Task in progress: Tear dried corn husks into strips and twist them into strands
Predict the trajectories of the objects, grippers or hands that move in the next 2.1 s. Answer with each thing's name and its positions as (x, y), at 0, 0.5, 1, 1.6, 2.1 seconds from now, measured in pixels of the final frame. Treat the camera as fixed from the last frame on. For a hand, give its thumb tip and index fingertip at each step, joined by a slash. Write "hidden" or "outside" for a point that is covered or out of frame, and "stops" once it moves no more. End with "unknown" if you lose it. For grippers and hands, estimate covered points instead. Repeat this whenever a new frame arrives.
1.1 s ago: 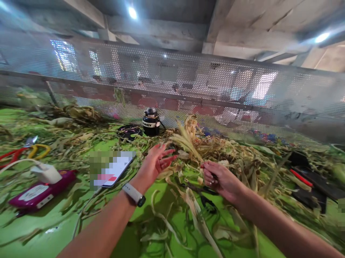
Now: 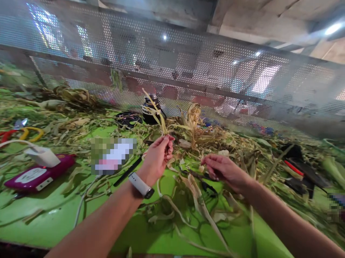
pale yellow corn husk strip: (160, 119) (179, 125) (184, 130) (180, 130) (177, 132)
left hand: (175, 138)/(175, 141) (185, 148)/(183, 151) (188, 153)/(185, 157) (184, 152)/(182, 155) (183, 152)/(181, 155)
right hand: (203, 159)/(202, 166) (216, 158)/(214, 161) (214, 172)/(213, 172) (234, 163)/(233, 167) (267, 199)/(269, 204)

